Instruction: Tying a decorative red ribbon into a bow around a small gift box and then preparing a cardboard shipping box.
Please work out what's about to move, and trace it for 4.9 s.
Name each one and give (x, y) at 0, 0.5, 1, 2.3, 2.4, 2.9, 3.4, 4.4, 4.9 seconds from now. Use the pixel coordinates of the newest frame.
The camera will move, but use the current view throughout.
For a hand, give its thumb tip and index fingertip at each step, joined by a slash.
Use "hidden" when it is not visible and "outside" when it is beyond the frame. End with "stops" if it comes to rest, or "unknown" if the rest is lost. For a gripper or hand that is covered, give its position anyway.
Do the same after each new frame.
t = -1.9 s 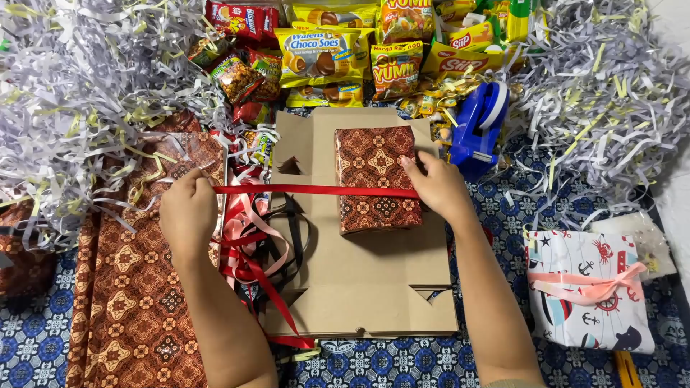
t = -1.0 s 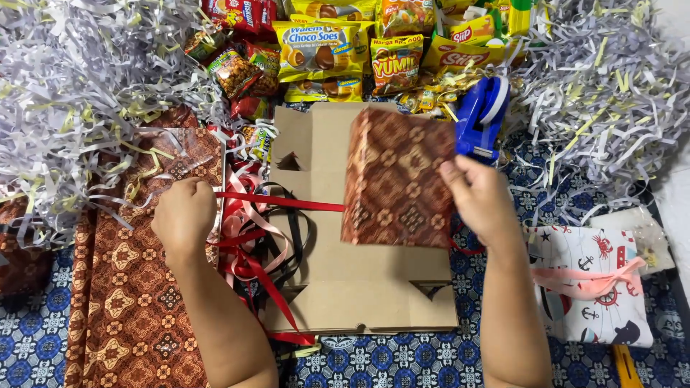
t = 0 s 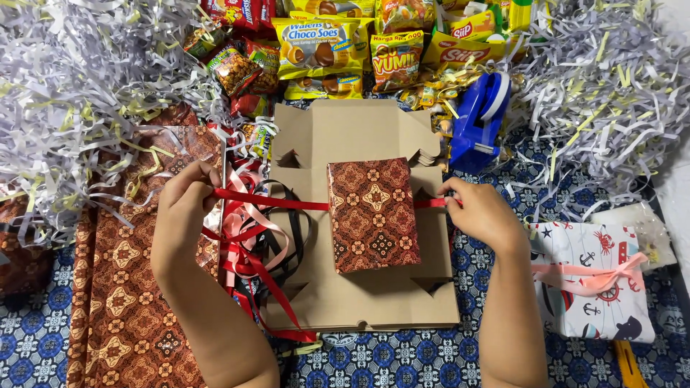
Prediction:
red satin ribbon: (318, 206) (318, 206) (320, 211) (321, 209) (321, 209) (320, 210) (320, 211) (385, 210) (388, 223)
left hand: (206, 193)/(221, 188) (225, 198)/(236, 187) (253, 207)/(264, 205) (202, 190)/(209, 184) (210, 197)/(222, 188) (279, 223)/(286, 220) (279, 214)/(286, 219) (376, 222)/(389, 214) (400, 223)/(423, 205)
right hand: (453, 204)/(442, 200) (460, 189)/(451, 182) (461, 191)/(448, 176) (522, 212)/(493, 189) (521, 206)/(489, 187) (514, 201)/(497, 185) (482, 212)/(472, 192) (426, 248)/(428, 244) (391, 194)/(387, 197)

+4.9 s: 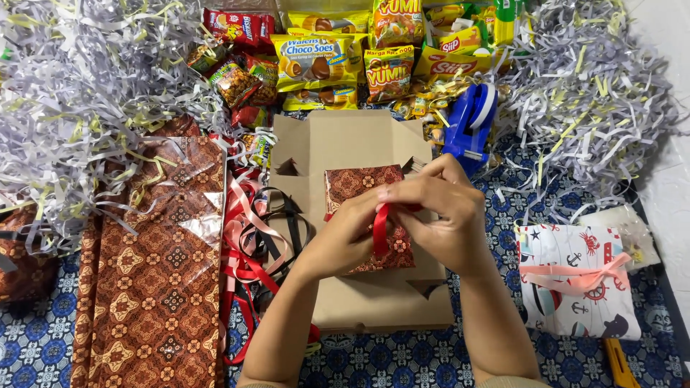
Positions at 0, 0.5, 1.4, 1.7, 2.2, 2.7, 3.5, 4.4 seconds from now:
red satin ribbon: (382, 224) (364, 174) (399, 197) (384, 200) (370, 209) (367, 207) (370, 206) (376, 208)
left hand: (394, 224)/(414, 207) (372, 176)/(377, 188) (396, 221)/(397, 220) (354, 200)/(366, 204) (305, 220)/(316, 220) (294, 212)/(302, 228) (339, 225)/(332, 201) (348, 207)/(349, 198)
right hand: (384, 197)/(380, 199) (402, 216)/(397, 212) (387, 187)/(376, 175) (395, 214)/(410, 203) (416, 204)/(445, 206) (418, 201)/(447, 205) (409, 205)/(405, 197) (408, 209)/(405, 209)

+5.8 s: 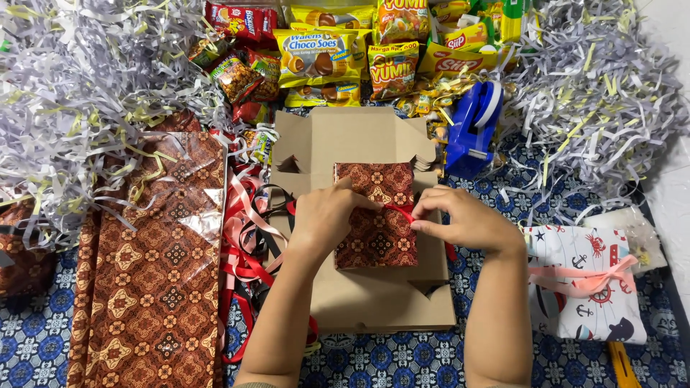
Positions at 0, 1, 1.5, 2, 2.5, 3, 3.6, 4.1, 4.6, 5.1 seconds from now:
red satin ribbon: (394, 209) (364, 204) (364, 206) (365, 206) (367, 205) (367, 205) (367, 207) (367, 209) (370, 205) (385, 199)
left hand: (343, 213)/(374, 211) (338, 211)/(333, 206) (334, 217)/(334, 213) (342, 213)/(337, 211) (345, 211)/(345, 200) (345, 219)/(340, 220) (343, 211)/(341, 218) (343, 206)/(340, 213) (336, 206)/(335, 218) (381, 222)/(378, 227)
right hand: (420, 223)/(416, 227) (382, 197)/(373, 194) (384, 197)/(375, 195) (384, 198)/(376, 196) (384, 198)/(376, 196) (384, 197)/(376, 195) (384, 197)/(376, 196) (393, 204)/(378, 206) (396, 196)/(386, 197) (398, 198)/(389, 196)

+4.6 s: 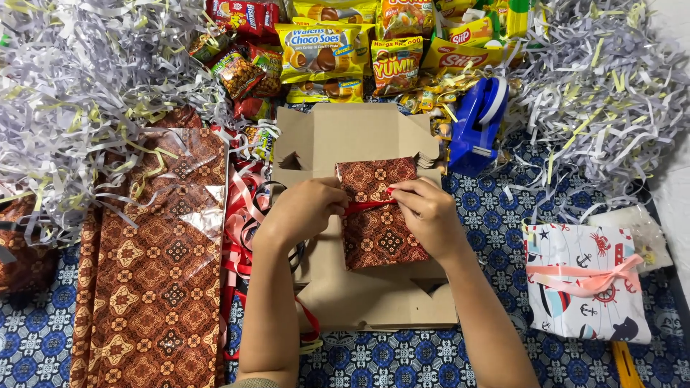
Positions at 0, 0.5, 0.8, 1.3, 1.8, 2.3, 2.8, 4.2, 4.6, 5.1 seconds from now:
red satin ribbon: (372, 204) (388, 198) (386, 191) (390, 189) (388, 189) (390, 188) (387, 187) (389, 195) stops
left hand: (338, 205)/(336, 217) (383, 221)/(381, 226) (377, 194)/(382, 194) (382, 197)/(385, 192) (383, 195)/(384, 192) (387, 195)/(385, 192) (382, 192)/(382, 191) (381, 202)/(391, 197) (382, 202)/(387, 201) (383, 198)/(388, 195)

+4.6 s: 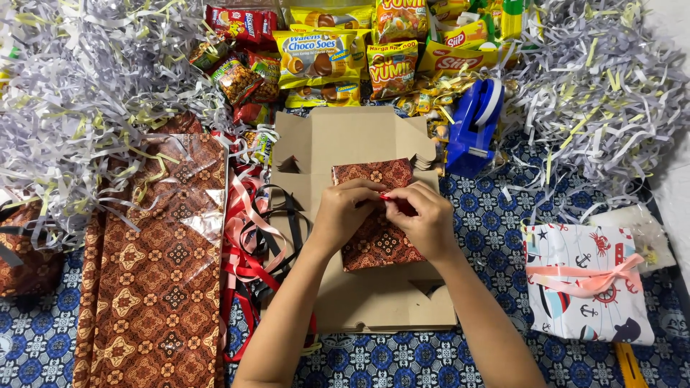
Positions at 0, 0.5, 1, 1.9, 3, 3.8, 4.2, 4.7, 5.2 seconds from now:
right hand: (390, 197)/(389, 198) (383, 195)/(379, 187) (391, 194)/(386, 190) (394, 196)/(389, 192) (391, 206)/(404, 198) (390, 203)/(389, 196) (390, 203)/(385, 197) (384, 207)/(388, 211) (384, 207)/(383, 216)

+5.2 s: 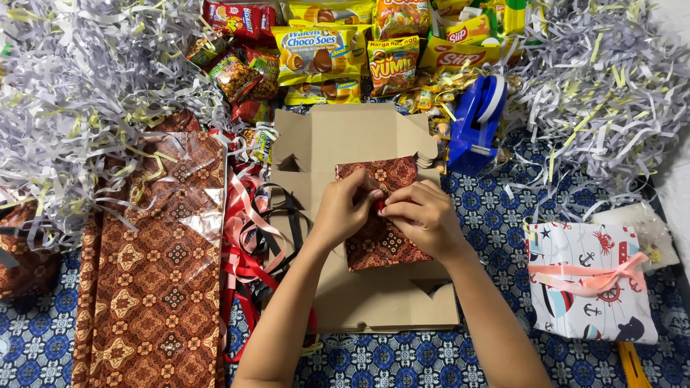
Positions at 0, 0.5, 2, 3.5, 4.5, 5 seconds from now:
red satin ribbon: (381, 205) (382, 206) (385, 207) (387, 200) (396, 202) (399, 204)
left hand: (381, 194)/(375, 193) (385, 198)/(379, 195) (379, 212)/(379, 208) (368, 211)/(359, 208) (365, 220)/(370, 211) (386, 211)/(386, 203)
right hand: (386, 206)/(385, 216) (380, 211)/(386, 210) (393, 210)/(389, 200) (415, 197)/(429, 198) (409, 208)/(411, 205) (417, 225)/(410, 213)

